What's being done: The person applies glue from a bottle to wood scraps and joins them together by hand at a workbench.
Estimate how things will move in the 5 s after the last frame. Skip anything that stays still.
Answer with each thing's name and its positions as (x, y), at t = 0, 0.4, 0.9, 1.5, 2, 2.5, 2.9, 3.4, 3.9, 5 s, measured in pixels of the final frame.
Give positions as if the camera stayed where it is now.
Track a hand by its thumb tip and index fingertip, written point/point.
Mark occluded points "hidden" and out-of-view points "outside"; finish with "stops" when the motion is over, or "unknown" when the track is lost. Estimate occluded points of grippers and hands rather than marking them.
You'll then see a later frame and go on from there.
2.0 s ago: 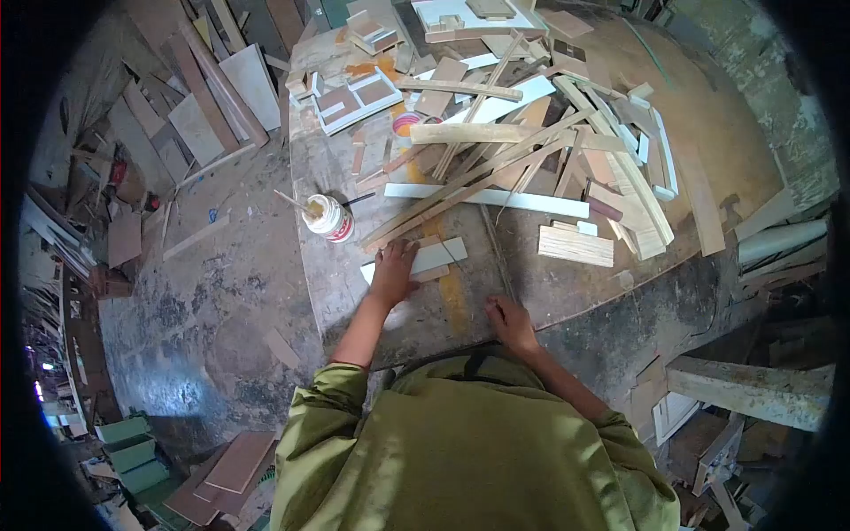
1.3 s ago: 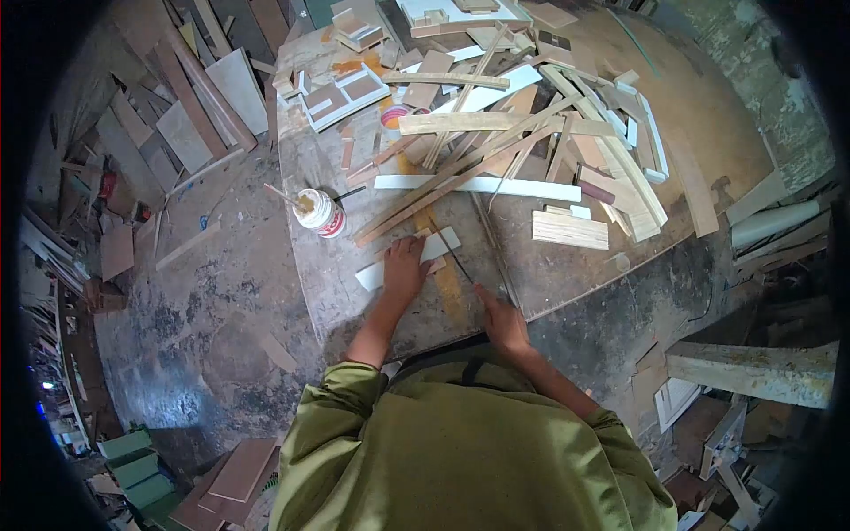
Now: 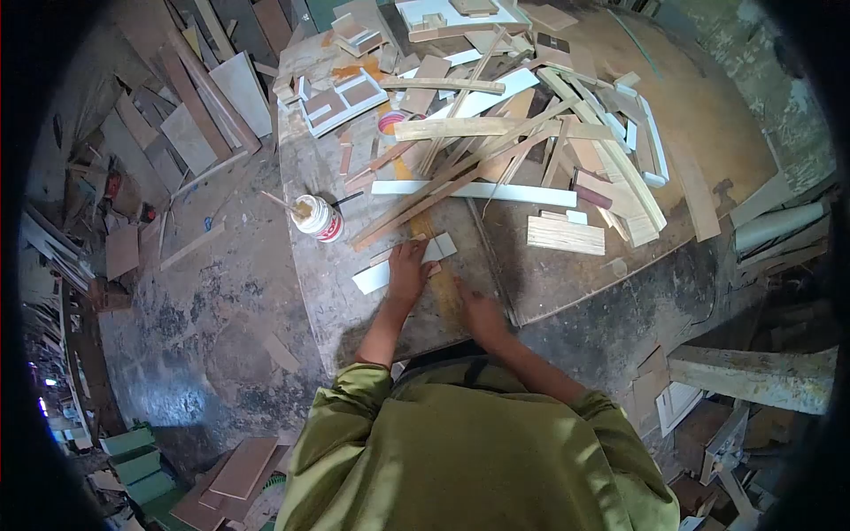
right hand: (465, 309)/(459, 276) (461, 299)/(454, 265) (463, 285)/(462, 260) (478, 313)/(476, 285) (468, 319)/(468, 289) (457, 307)/(456, 281) (457, 305)/(456, 277) (452, 296)/(449, 266) (455, 300)/(454, 275) (458, 305)/(460, 275)

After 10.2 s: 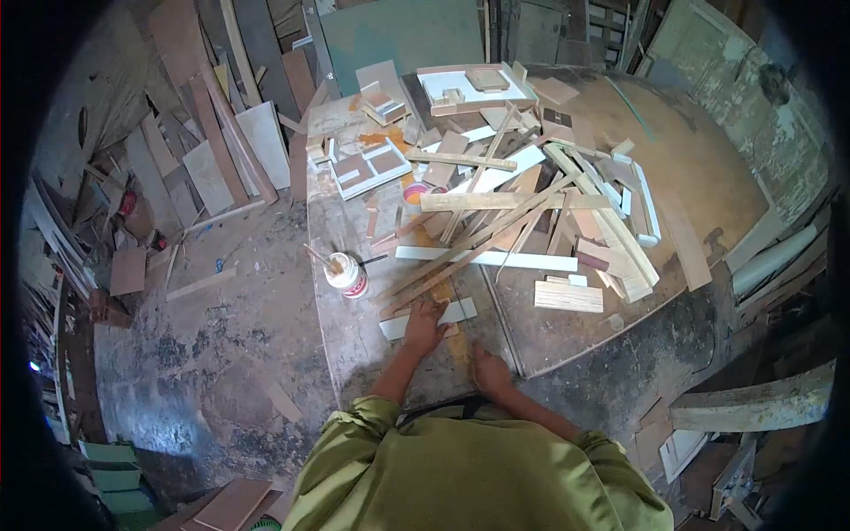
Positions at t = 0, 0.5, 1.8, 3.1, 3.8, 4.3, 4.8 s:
thin metal hand saw: (465, 315) (457, 294) (457, 297) (460, 302) stops
right hand: (477, 363)/(478, 339) (469, 345)/(472, 316) (469, 343)/(472, 318) (468, 349)/(472, 321) (469, 349)/(473, 324) (469, 348)/(473, 323) (473, 357)/(475, 332)

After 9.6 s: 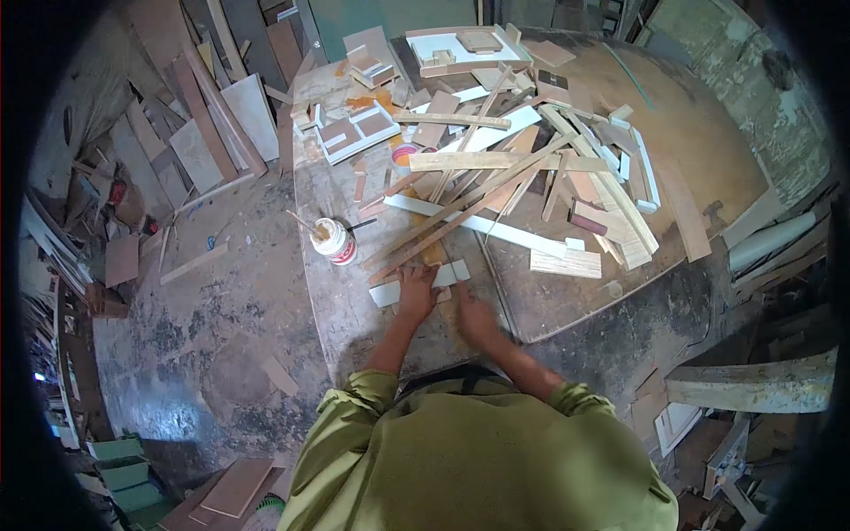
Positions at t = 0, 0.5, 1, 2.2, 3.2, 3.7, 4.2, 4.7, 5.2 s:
right hand: (463, 308)/(465, 280) (464, 312)/(467, 284) (465, 317)/(466, 288) (470, 326)/(471, 299) (465, 317)/(466, 292) (464, 313)/(465, 286) (461, 311)/(462, 283) (458, 311)/(462, 282) (460, 323)/(465, 291)

